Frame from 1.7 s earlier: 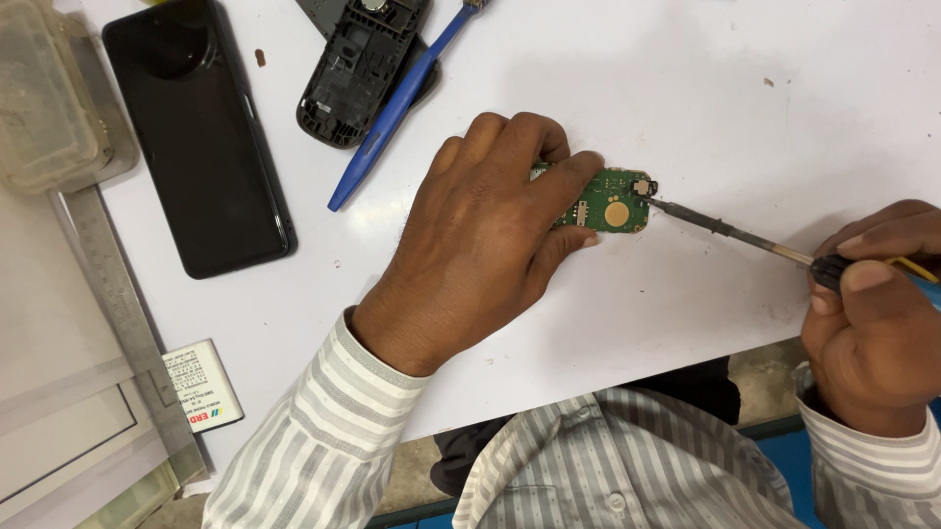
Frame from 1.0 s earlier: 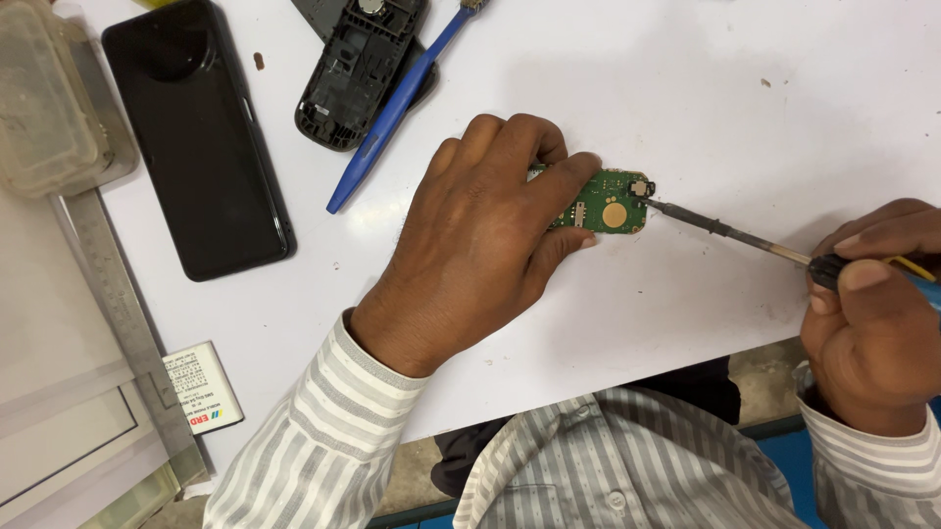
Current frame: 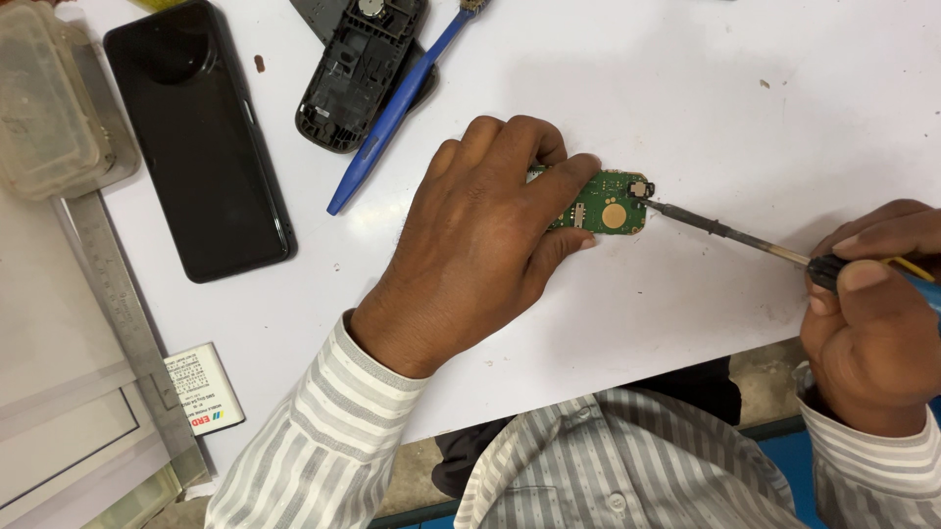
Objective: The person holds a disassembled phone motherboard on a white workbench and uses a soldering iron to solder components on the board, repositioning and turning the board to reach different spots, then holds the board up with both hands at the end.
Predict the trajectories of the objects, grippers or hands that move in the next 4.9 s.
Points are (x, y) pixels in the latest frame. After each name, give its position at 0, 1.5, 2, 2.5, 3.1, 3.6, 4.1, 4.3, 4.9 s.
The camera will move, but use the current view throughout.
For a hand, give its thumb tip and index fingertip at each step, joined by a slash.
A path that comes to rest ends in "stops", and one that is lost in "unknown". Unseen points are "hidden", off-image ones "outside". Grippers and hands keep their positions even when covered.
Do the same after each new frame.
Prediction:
yellow and blue soldering iron: (825, 270) (825, 269) (824, 269) (843, 277) (829, 271) (825, 271) (836, 260) (846, 254) (856, 247)
right hand: (850, 255)/(849, 268) (851, 255)/(847, 259) (854, 252)/(849, 257) (876, 263)/(858, 267) (857, 258)/(851, 271) (854, 255)/(849, 265) (872, 245)/(853, 265) (883, 230)/(859, 253) (895, 227)/(868, 250)

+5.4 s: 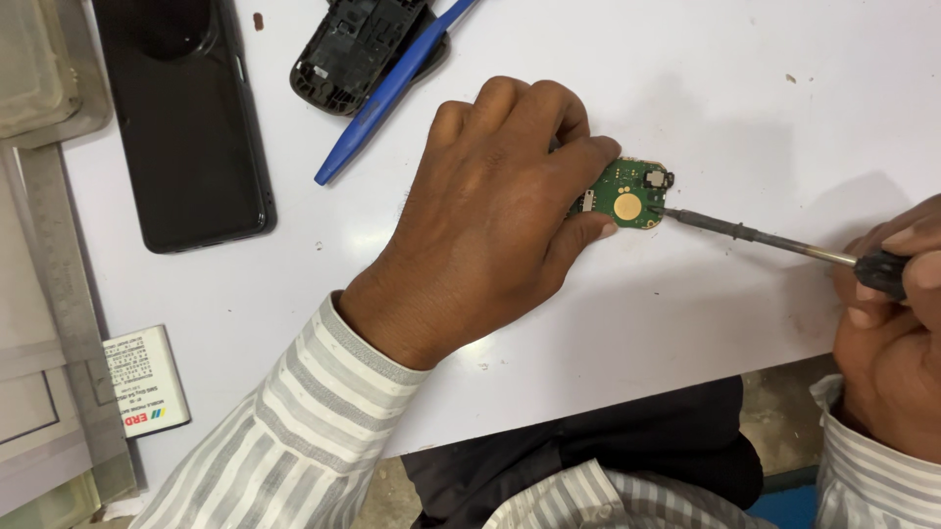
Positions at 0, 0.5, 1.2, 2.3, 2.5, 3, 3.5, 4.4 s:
yellow and blue soldering iron: (878, 270) (877, 270) (880, 273) (875, 280) (876, 280) (876, 279) (876, 284) (894, 259)
right hand: (916, 246)/(889, 276) (922, 240)/(880, 271) (925, 248)/(883, 279) (913, 256)/(882, 286) (911, 256)/(887, 284) (902, 257)/(886, 281) (897, 282)/(892, 286) (920, 240)/(890, 278)

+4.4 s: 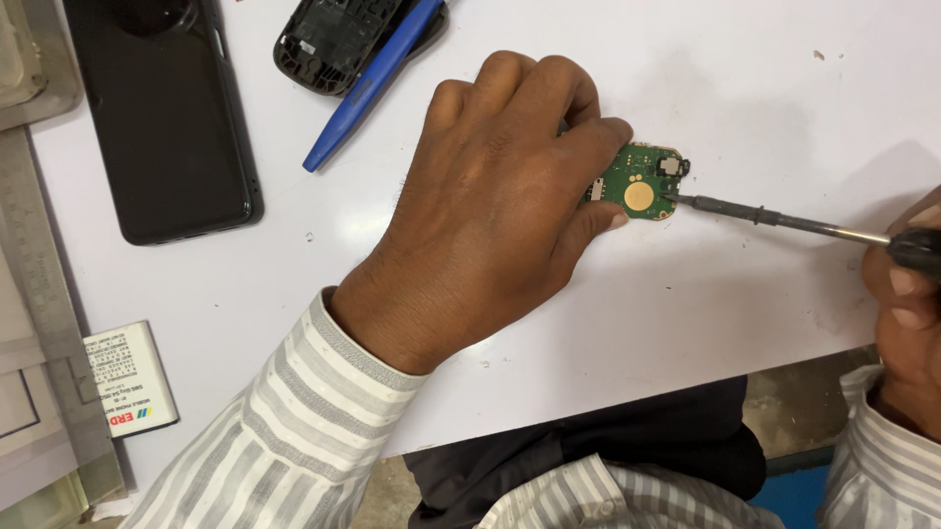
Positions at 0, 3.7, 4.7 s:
yellow and blue soldering iron: (912, 248) hidden (864, 224)

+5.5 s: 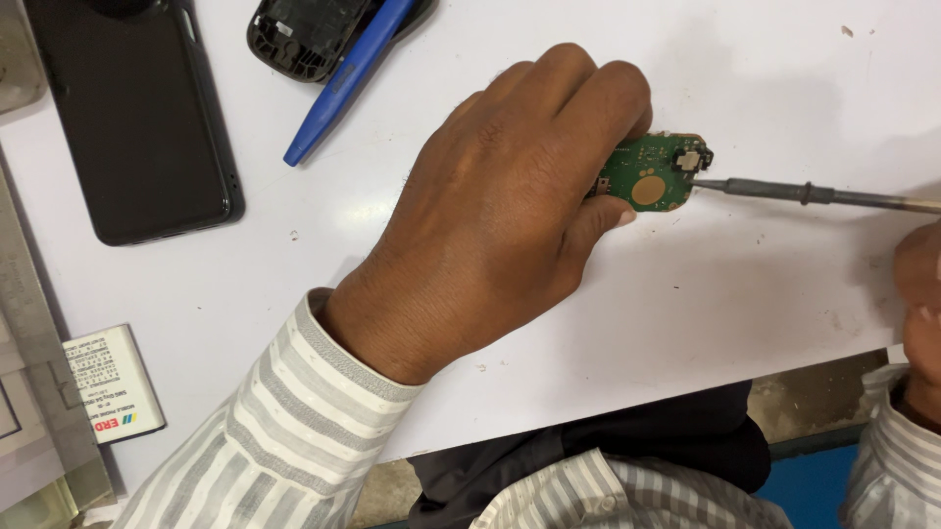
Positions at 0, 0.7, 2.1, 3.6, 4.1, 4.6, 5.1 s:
green phone circuit board: (637, 172) (638, 172) (616, 73) (611, 70) (610, 70) (609, 70) (620, 72)
yellow and blue soldering iron: (887, 201) (886, 210) outside outside (931, 114) (931, 108) outside
left hand: (638, 208)/(630, 139) (638, 209)/(630, 136) (595, 122)/(609, 33) (608, 117)/(606, 26) (606, 120)/(608, 25) (606, 122)/(609, 26) (618, 129)/(617, 23)
right hand: (934, 204)/(915, 216) (932, 216)/(917, 222) outside outside outside outside outside

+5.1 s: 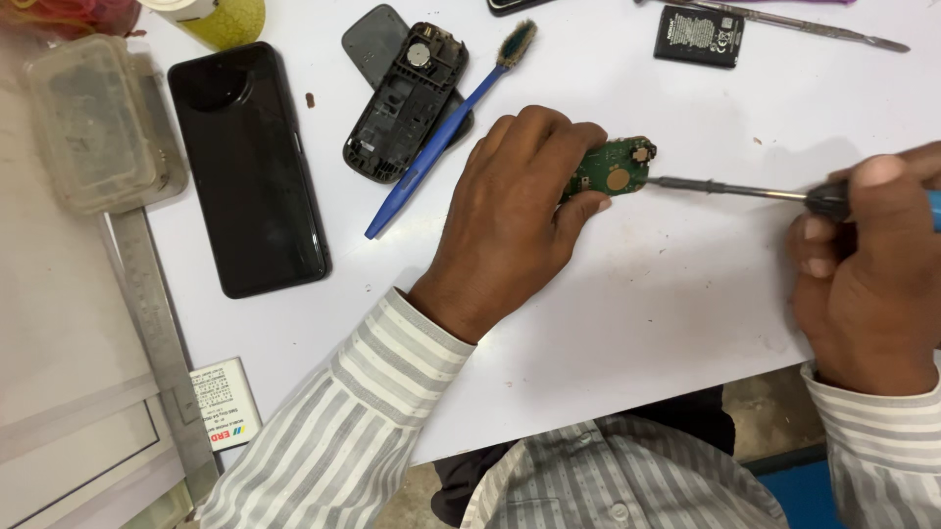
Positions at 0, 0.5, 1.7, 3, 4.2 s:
green phone circuit board: (603, 169) (601, 170) (600, 168) (594, 147) (586, 168)
yellow and blue soldering iron: (835, 201) (833, 201) (814, 199) (848, 154) (836, 205)
left hand: (603, 205)/(598, 140) (601, 207)/(599, 143) (594, 201)/(595, 135) (594, 176)/(577, 69) (580, 203)/(575, 100)
right hand: (859, 168)/(859, 210) (870, 168)/(866, 217) (826, 180)/(822, 184) (842, 136)/(834, 149) (793, 203)/(821, 180)

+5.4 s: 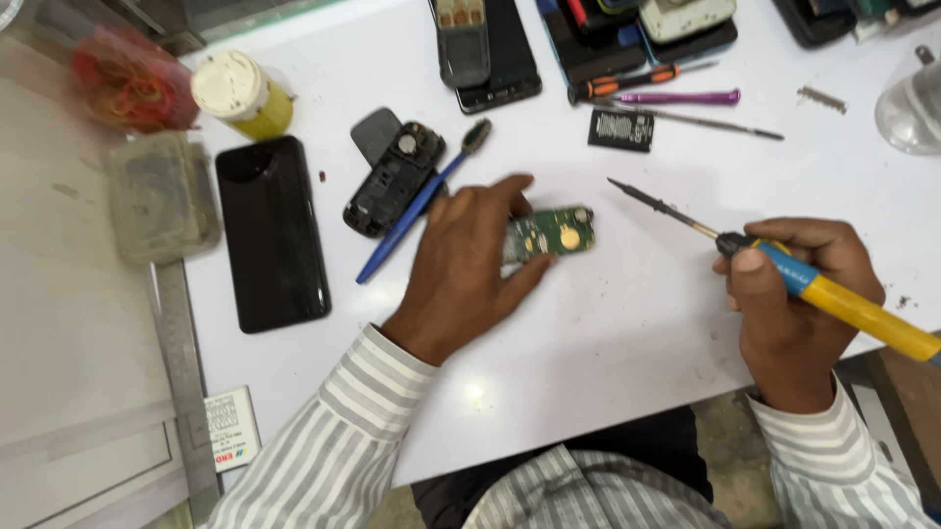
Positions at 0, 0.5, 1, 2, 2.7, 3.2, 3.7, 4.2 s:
yellow and blue soldering iron: (769, 260) (763, 259) (754, 272) (750, 309) stops
right hand: (742, 246)/(762, 237) (736, 246)/(753, 238) (727, 264)/(740, 247) (720, 301)/(733, 289) stops

